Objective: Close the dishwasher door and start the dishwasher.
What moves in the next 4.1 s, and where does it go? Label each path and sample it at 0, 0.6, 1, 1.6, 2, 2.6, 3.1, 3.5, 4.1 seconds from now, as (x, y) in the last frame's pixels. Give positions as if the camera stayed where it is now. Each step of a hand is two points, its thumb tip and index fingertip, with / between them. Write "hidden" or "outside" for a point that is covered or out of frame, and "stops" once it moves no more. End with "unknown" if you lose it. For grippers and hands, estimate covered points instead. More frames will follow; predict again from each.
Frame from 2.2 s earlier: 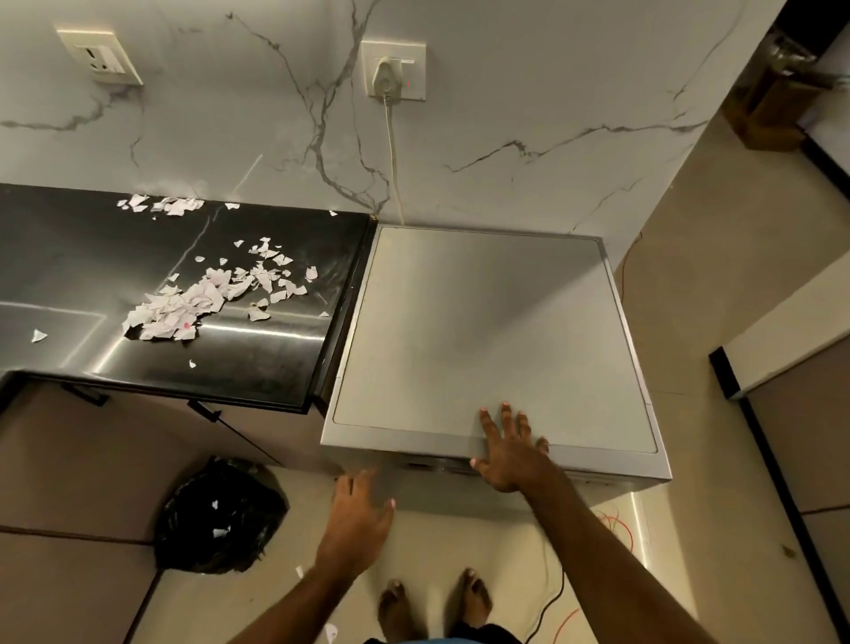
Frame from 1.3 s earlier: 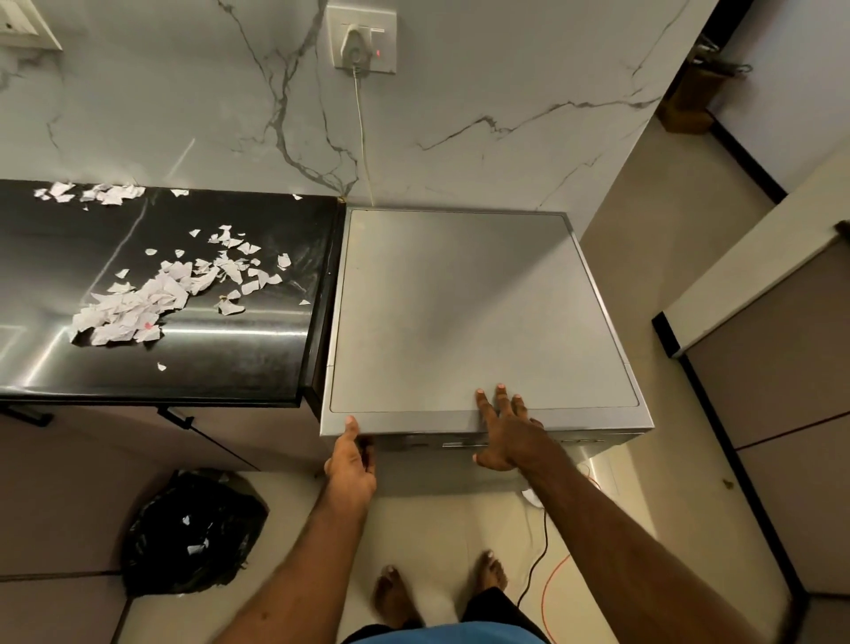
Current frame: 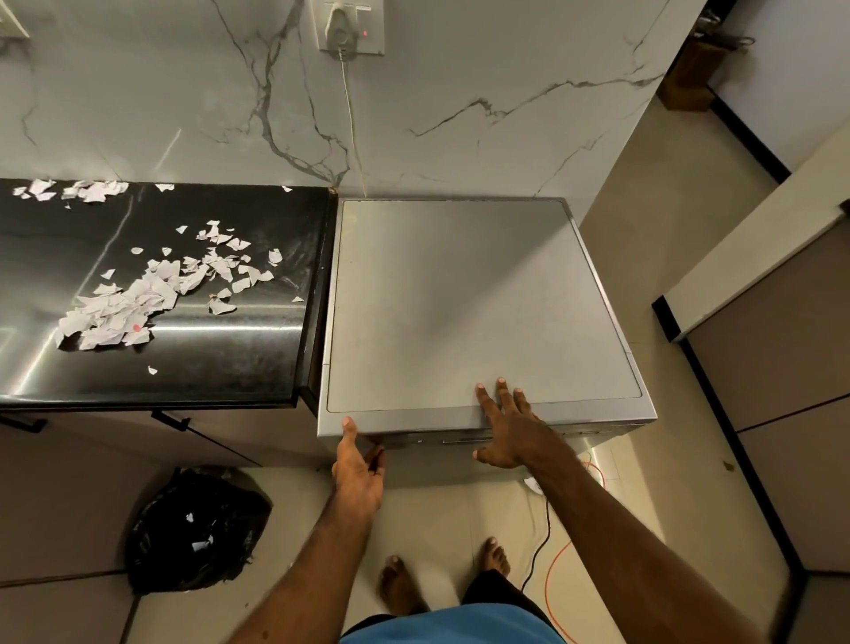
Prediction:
left hand: (355, 417)/(364, 432) (376, 421)/(386, 444) (425, 432)/(429, 391) (425, 434)/(432, 375) (427, 434)/(434, 373) (408, 410)/(436, 375) (411, 410)/(436, 376) (411, 407)/(436, 375) (411, 403)/(437, 376)
right hand: (475, 457)/(483, 385) (474, 456)/(482, 384) (475, 415)/(487, 389) (595, 404)/(595, 422) (595, 408)/(599, 419) (527, 409)/(554, 390) (528, 411)/(555, 382) stops

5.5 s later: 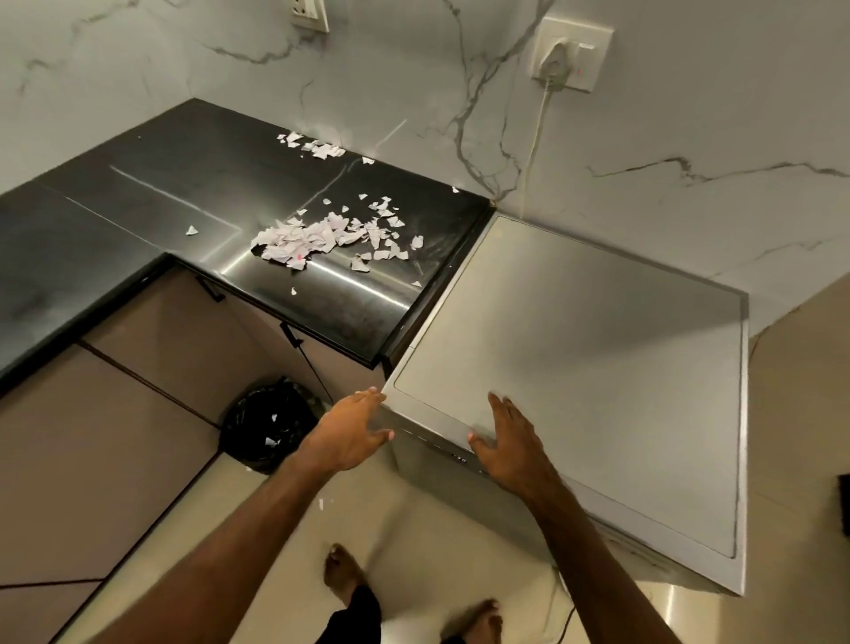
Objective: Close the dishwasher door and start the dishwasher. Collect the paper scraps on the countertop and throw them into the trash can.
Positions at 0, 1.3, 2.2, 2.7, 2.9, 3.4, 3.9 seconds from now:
pile of white paper scraps: (312, 238) (312, 238) (319, 222) (319, 230) (310, 228) (313, 232) (306, 223)
left hand: (395, 431)/(382, 387) (236, 304)/(229, 282) (286, 219)/(273, 215) (280, 216)/(269, 214) (282, 216)/(271, 215) (288, 227)/(274, 220) (282, 218)/(273, 219)
right hand: (470, 432)/(494, 391) (273, 290)/(278, 268) (288, 269)/(288, 255) (401, 215)/(431, 215) (344, 206)/(368, 204) (370, 247)/(404, 239) (316, 224)/(340, 202)

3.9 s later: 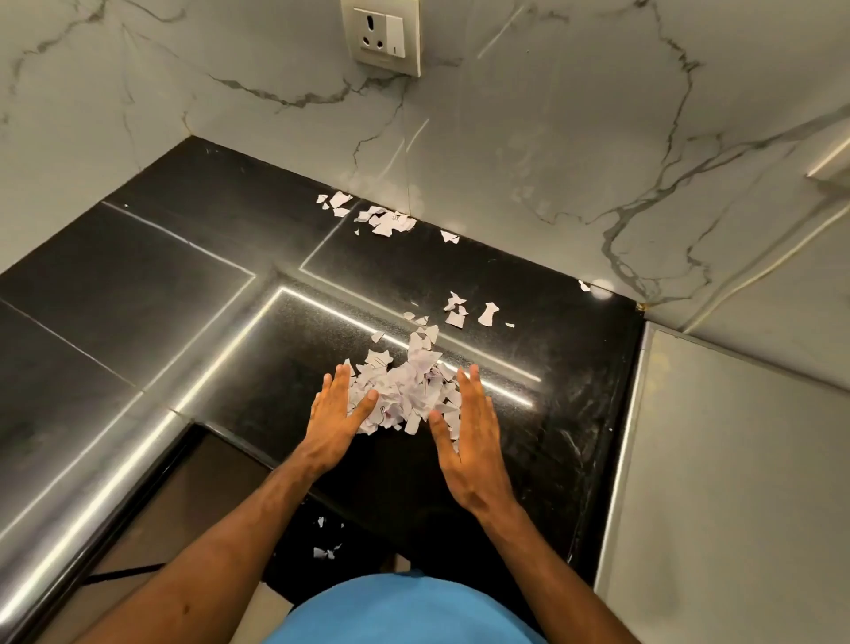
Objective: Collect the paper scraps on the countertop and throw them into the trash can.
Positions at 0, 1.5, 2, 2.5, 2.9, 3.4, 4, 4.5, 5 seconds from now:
pile of white paper scraps: (405, 389) (386, 380) (376, 395) stops
left hand: (374, 394)/(343, 362) (397, 422)/(345, 364) (365, 394)/(319, 356) (372, 354)/(360, 329) (353, 326)/(335, 299) (347, 329)/(334, 305) (342, 328)/(333, 306) (341, 326)/(329, 303) (338, 326)/(327, 302)
right hand: (433, 412)/(463, 367) (413, 357)/(411, 325) (376, 341)/(364, 333) (385, 315)/(374, 319) (384, 313)/(374, 319) (384, 296)/(373, 320) (401, 287)/(405, 261) (371, 258)/(368, 238) (358, 234)/(359, 219)

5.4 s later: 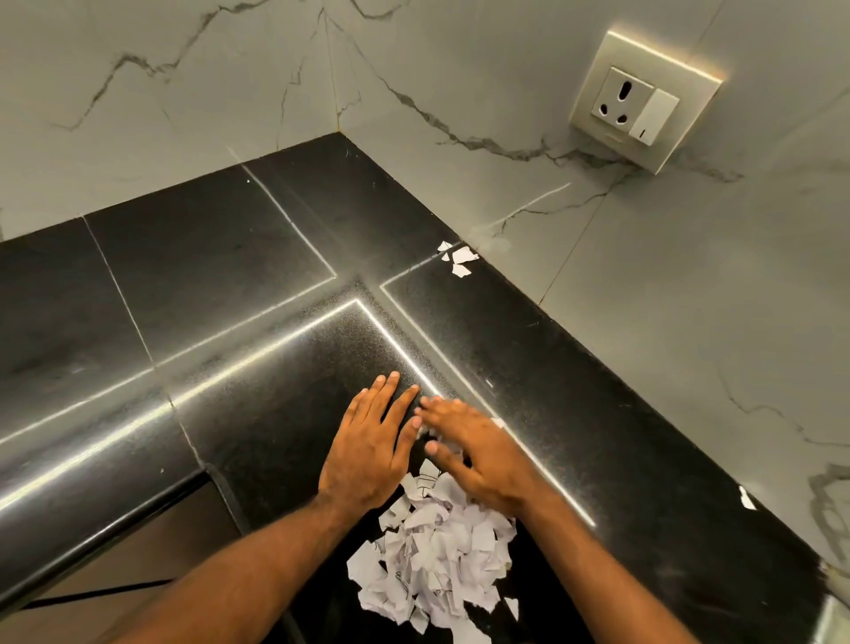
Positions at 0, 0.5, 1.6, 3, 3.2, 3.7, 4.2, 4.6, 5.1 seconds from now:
pile of white paper scraps: (433, 551) (439, 534) (435, 543) (441, 539) (435, 536) (440, 530) (444, 509) (453, 483) (453, 483)
left hand: (411, 421)/(410, 386) (409, 417)/(410, 384) (420, 431)/(419, 391) (429, 523)/(414, 463) (418, 563)/(392, 481) (414, 637)/(414, 524) (434, 615)/(438, 518) (437, 587)/(437, 544) (435, 575)/(438, 543)
right hand: (431, 443)/(421, 407) (438, 292)/(441, 272) (443, 423)/(417, 415) (495, 535)/(508, 482) (475, 514)/(482, 466) outside/(473, 541) (434, 606)/(447, 520) (452, 590)/(445, 541) (462, 585)/(452, 551)

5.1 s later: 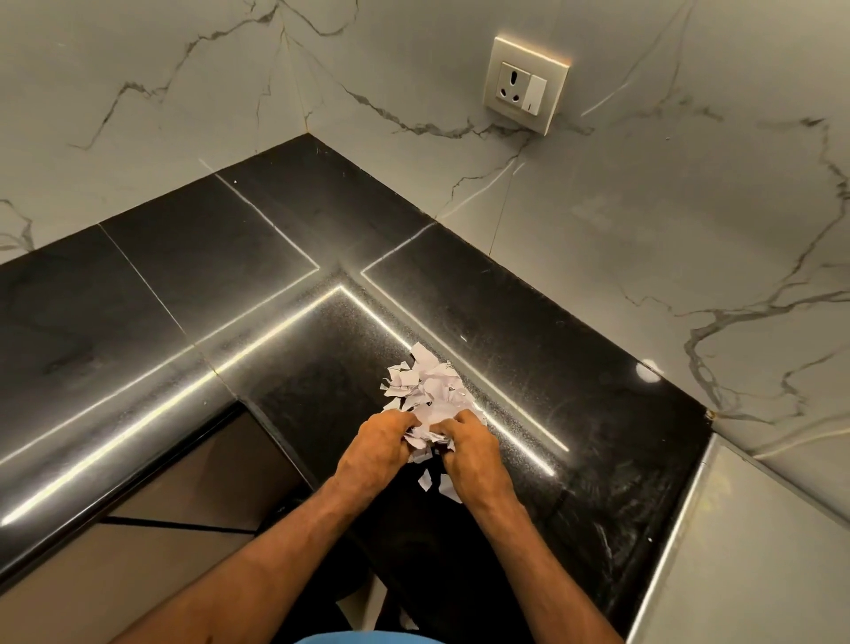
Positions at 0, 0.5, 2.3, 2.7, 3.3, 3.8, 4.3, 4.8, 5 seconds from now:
pile of white paper scraps: (428, 385) (428, 385) (428, 385) (428, 385) (428, 385) (428, 385) (420, 394) (425, 399) (427, 409)
handful of white paper scraps: (425, 440) (413, 435) hidden (299, 542) stops
left hand: (420, 441)/(421, 422) (384, 439)/(392, 415) unknown
right hand: (440, 446)/(432, 427) (415, 443)/(409, 424) unknown

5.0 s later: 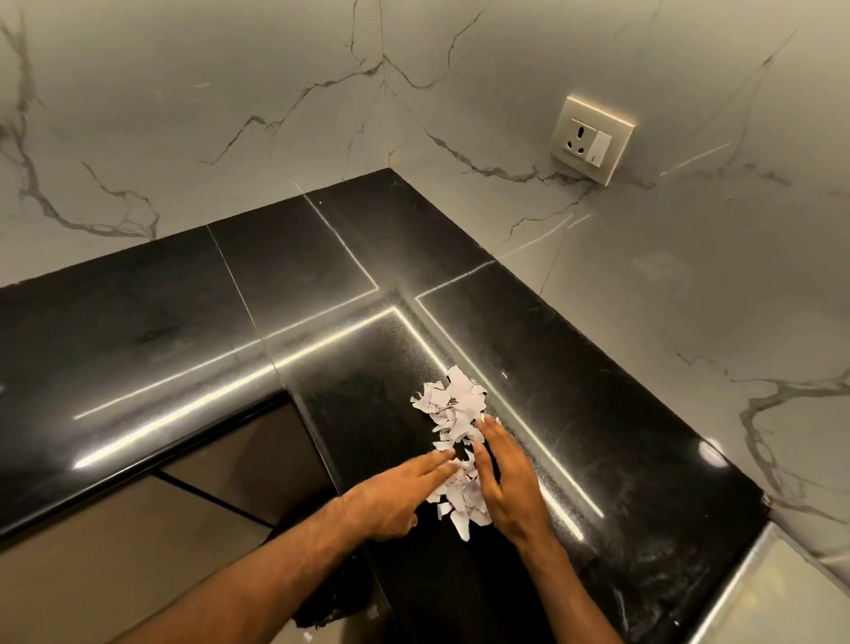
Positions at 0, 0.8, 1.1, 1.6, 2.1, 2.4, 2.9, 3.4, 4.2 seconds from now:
pile of white paper scraps: (454, 432) (449, 401) stops
handful of white paper scraps: hidden (437, 497) (458, 501) (446, 496) (440, 493) (436, 504) (448, 499) (442, 509) (445, 506)
left hand: (415, 512)/(459, 453) (416, 512)/(435, 430) (431, 524)/(444, 448) (417, 509)/(442, 434) (429, 492)/(436, 476) (428, 487)/(433, 484) (438, 494)/(449, 478) (434, 541)/(438, 469) (443, 513)/(440, 498)
right hand: (478, 447)/(479, 419) (448, 475)/(439, 450) (459, 528)/(481, 460) (459, 516)/(452, 432) (438, 499)/(439, 472) (444, 498)/(440, 494) (465, 493)/(458, 488) (442, 530)/(447, 470) (451, 512)/(450, 516)

